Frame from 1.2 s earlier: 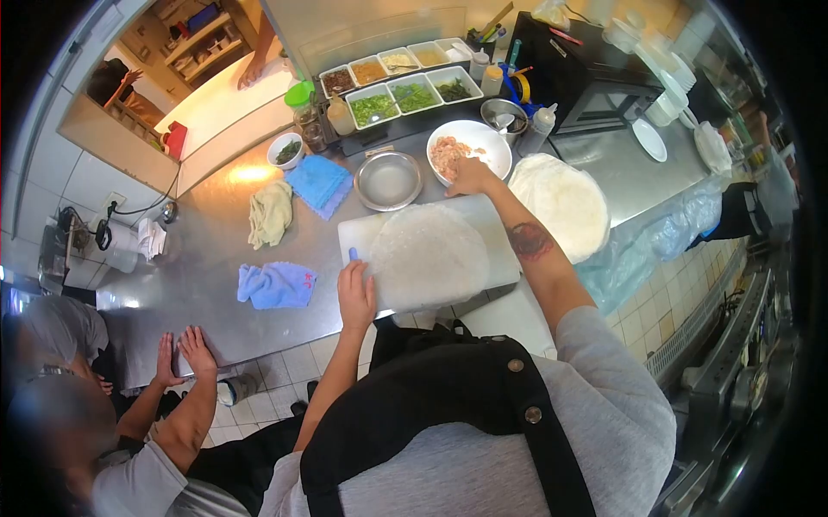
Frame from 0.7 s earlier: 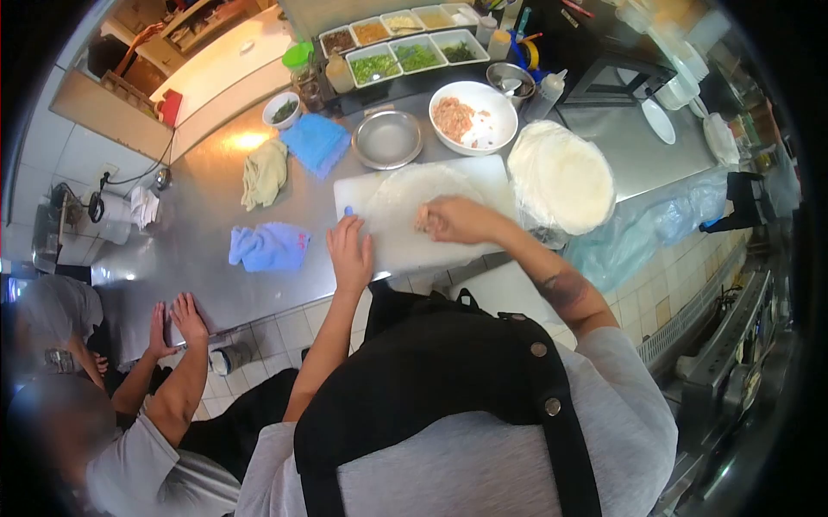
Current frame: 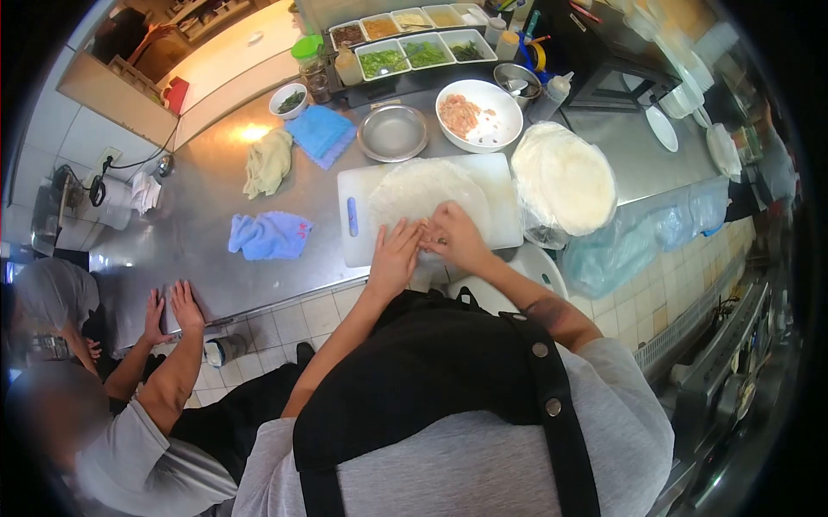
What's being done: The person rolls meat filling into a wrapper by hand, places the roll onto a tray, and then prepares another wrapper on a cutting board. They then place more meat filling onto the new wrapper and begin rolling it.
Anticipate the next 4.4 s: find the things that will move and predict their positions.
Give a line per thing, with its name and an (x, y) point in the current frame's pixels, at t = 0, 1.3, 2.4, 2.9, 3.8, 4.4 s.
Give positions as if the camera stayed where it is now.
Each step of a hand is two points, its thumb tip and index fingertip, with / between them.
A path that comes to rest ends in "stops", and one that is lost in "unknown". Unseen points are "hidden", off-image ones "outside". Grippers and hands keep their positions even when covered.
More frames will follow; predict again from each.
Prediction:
left hand: (416, 250)/(420, 230) (411, 259)/(403, 223) (421, 245)/(420, 229) (413, 247)/(414, 230) (412, 247)/(414, 232) (406, 244)/(406, 233)

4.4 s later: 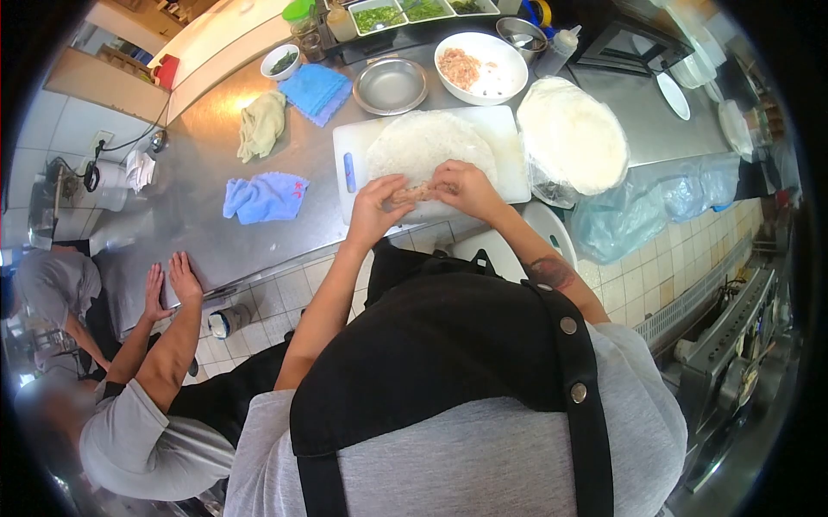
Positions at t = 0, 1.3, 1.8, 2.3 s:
portion of pink minced meat filling: (414, 193) (434, 193) stops
left hand: (406, 199)/(406, 187) (451, 196)/(454, 184) (468, 197)/(470, 181) (470, 200)/(475, 183)
right hand: (434, 196)/(435, 189) (463, 198)/(461, 183) (474, 192)/(477, 182) (480, 200)/(475, 180)

